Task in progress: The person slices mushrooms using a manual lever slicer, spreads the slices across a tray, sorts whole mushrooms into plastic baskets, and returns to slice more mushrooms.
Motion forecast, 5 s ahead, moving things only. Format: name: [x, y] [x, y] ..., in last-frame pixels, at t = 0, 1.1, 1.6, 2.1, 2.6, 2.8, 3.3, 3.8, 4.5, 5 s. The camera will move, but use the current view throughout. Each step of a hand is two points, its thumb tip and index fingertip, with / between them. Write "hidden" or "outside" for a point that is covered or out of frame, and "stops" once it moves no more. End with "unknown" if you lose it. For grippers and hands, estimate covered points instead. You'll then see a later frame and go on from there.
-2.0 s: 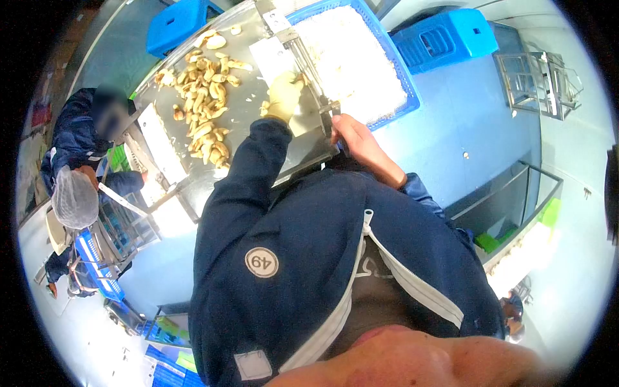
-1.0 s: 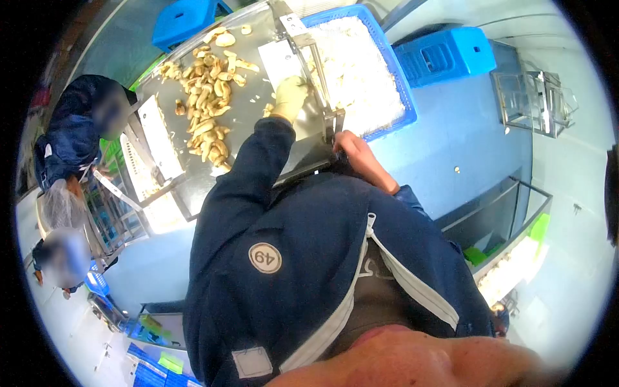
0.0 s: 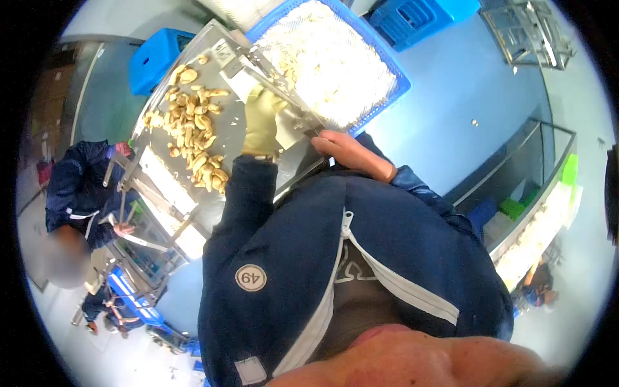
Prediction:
metal slicer lever: [280, 97] [208, 43] stops
pile of mushroom slices: [324, 63] [302, 33] [291, 35] [295, 50] [297, 43] [295, 40] [295, 46] [295, 49] stops
left hand: [275, 90]/[274, 81] [256, 83]/[250, 72] stops
right hand: [315, 142]/[322, 149] [288, 58]/[281, 47] [266, 59]/[253, 54] [279, 39]/[267, 25] [301, 68]/[287, 57] [305, 53]/[295, 41] [298, 29]/[292, 16] [303, 23]/[297, 12] [323, 30]/[316, 20] [320, 49]/[314, 43]

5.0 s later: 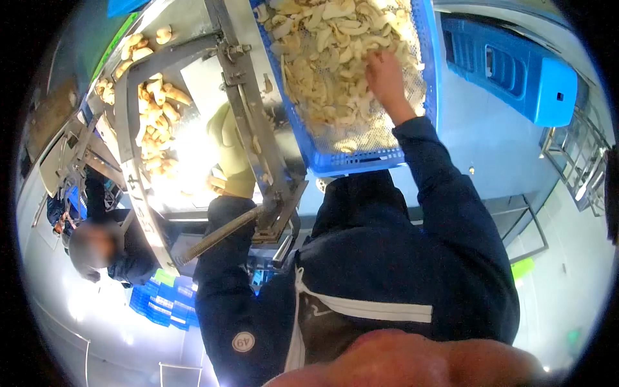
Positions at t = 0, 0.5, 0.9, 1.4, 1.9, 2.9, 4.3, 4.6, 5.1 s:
pile of mushroom slices: [339, 60] [346, 61] [343, 68] [343, 69] [347, 72] [359, 79] [365, 98] [367, 92] [357, 92]
left hand: [253, 121]/[235, 105] [255, 122]/[238, 109] [255, 122]/[241, 108] [248, 122]/[238, 108] [250, 123]/[236, 108] [249, 123]/[239, 111] [244, 128]/[231, 113] [232, 124]/[228, 112] [256, 124]/[245, 111]
right hand: [370, 68]/[367, 56] [299, 92]/[285, 75] [356, 124]/[350, 102] [339, 129]/[326, 112] [288, 107]/[291, 89] [288, 84]/[292, 78] [263, 153]/[267, 145] [318, 109]/[318, 89] [345, 145]/[335, 135]

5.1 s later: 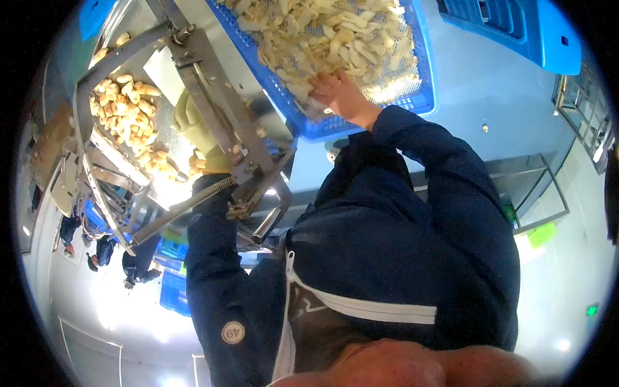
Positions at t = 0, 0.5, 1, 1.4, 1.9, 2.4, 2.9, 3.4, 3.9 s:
pile of mushroom slices: [329, 44] [327, 40] [313, 35] [315, 38] [318, 40] [318, 40] [318, 40] [318, 40] hidden
left hand: [215, 95]/[198, 86] [216, 97]/[197, 86] [206, 96]/[196, 84] [204, 100]/[198, 86] [189, 113]/[178, 103] [196, 126]/[186, 115] [161, 223]/[147, 221] [215, 240]/[213, 237] [200, 239]/[200, 235]
right hand: [328, 102]/[316, 94] [321, 111]/[311, 102] [342, 63]/[332, 48] [368, 31]/[364, 11] [396, 46]/[393, 30] [279, 263]/[273, 242] [261, 240]/[262, 217] [212, 270]/[211, 270] [178, 257]/[173, 253]

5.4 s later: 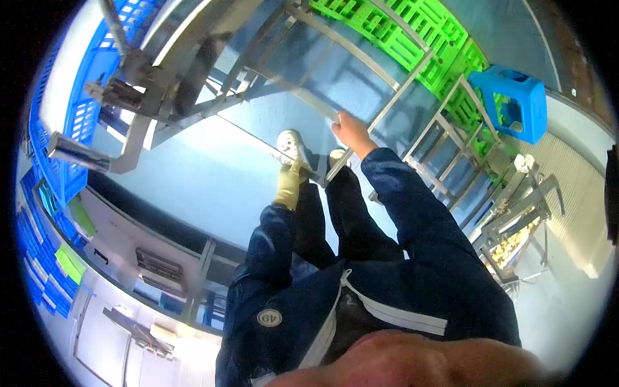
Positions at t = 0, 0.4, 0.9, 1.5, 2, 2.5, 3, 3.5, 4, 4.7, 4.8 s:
metal slicer lever: [527, 215] [527, 215] [527, 215] [527, 215] [527, 215] [527, 215] [527, 215] [519, 285] [525, 273] [524, 280] [523, 279]
metal frame stand: [319, 87] [297, 84] [277, 69] [302, 47] stops
pale mushroom piece: hidden hidden hidden hidden hidden hidden [500, 286] [501, 266] [517, 256] stops
left hand: [298, 158]/[300, 161] [272, 135]/[273, 139] [261, 123]/[261, 129] [289, 166]/[283, 156] [289, 195]/[282, 187] [443, 300]/[445, 293] [500, 288]/[502, 282] [502, 267]/[502, 264] [517, 259]/[517, 253] [511, 260]/[517, 251] [511, 259]/[515, 249]
right hand: [335, 125]/[341, 120] [326, 118]/[330, 110] [361, 180]/[363, 174] [393, 250]/[392, 246] [393, 283]/[394, 277] [420, 312]/[419, 311] [456, 314]/[455, 312] [504, 299]/[505, 295] [509, 292]/[504, 291] stops

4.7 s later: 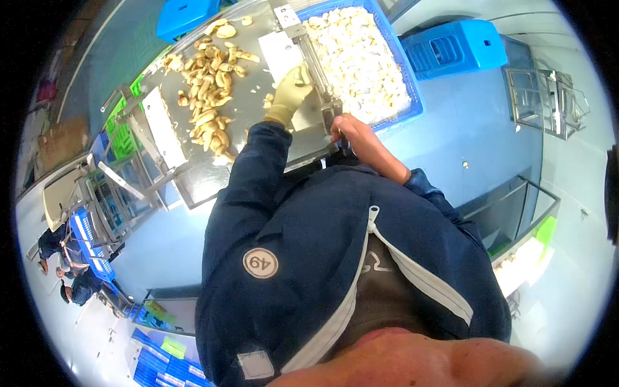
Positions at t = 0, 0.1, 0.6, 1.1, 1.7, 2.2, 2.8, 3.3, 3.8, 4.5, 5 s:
pale mushroom piece: hidden hidden hidden hidden hidden hidden hidden [271, 119] [268, 111] [306, 80] [305, 79]
left hand: [311, 84]/[303, 66] [309, 85]/[300, 68] [312, 88]/[304, 67] [313, 88]/[304, 66] [311, 85]/[306, 64] [310, 86]/[304, 68] [312, 72]/[310, 72] [252, 97]/[250, 97] [272, 111]/[268, 108] [308, 76]/[306, 73] [305, 78]/[305, 72]
right hand: [339, 119]/[336, 133] [338, 118]/[335, 131] [335, 123]/[336, 135] [335, 132]/[337, 141] [337, 125]/[338, 136] [336, 122]/[337, 137] [335, 130]/[336, 139] stops

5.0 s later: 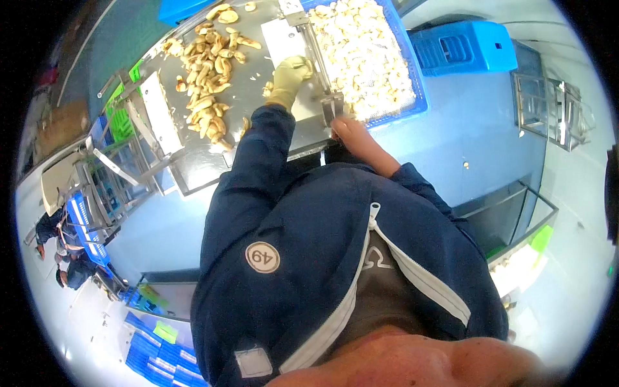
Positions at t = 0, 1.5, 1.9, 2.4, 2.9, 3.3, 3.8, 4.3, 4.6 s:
pale mushroom piece: hidden hidden [243, 62] [309, 63] [309, 64] [311, 65] [313, 65] hidden hidden
left hand: [307, 67]/[308, 61] [247, 50]/[243, 48] [252, 59]/[246, 60] [309, 66]/[305, 63] [312, 67]/[309, 64] [311, 68]/[312, 64] [311, 68]/[310, 64] [316, 61]/[321, 59] [221, 59]/[217, 62]

